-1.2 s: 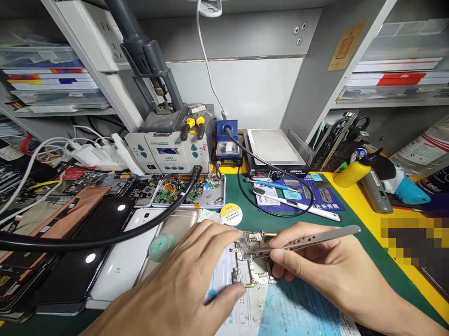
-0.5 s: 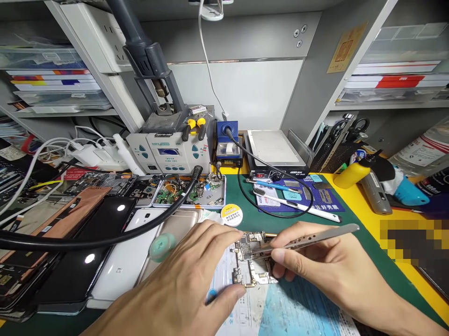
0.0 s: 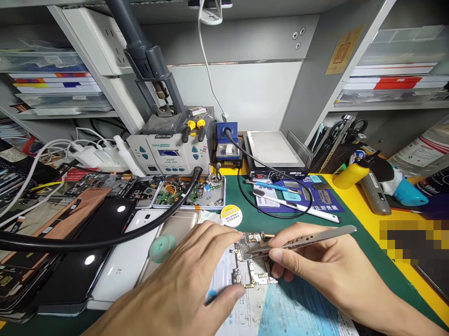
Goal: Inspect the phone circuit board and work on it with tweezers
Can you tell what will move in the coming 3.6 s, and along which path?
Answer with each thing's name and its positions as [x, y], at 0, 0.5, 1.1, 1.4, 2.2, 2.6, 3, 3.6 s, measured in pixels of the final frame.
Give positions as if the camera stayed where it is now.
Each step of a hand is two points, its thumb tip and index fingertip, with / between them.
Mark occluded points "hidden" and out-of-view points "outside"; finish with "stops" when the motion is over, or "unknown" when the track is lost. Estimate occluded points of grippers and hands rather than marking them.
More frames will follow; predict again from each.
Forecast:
phone circuit board: [253, 260] [252, 260] [252, 260] [252, 260] [252, 260] [241, 236] [231, 226] [203, 222]
metal tweezers: [303, 242] [302, 241] [301, 242] [303, 242] [301, 241] [323, 214] [320, 209] [333, 201]
left hand: [230, 283]/[246, 239] [230, 282]/[247, 240] [231, 284]/[248, 241] [231, 285]/[248, 240] [230, 286]/[245, 240] [220, 259]/[223, 215] [217, 245]/[213, 204] [152, 231]/[192, 231]
right hand: [270, 247]/[270, 254] [269, 248]/[272, 258] [270, 248]/[271, 257] [270, 246]/[272, 258] [269, 247]/[271, 256] [298, 215]/[295, 217] [299, 209]/[291, 206] [318, 195]/[301, 196]

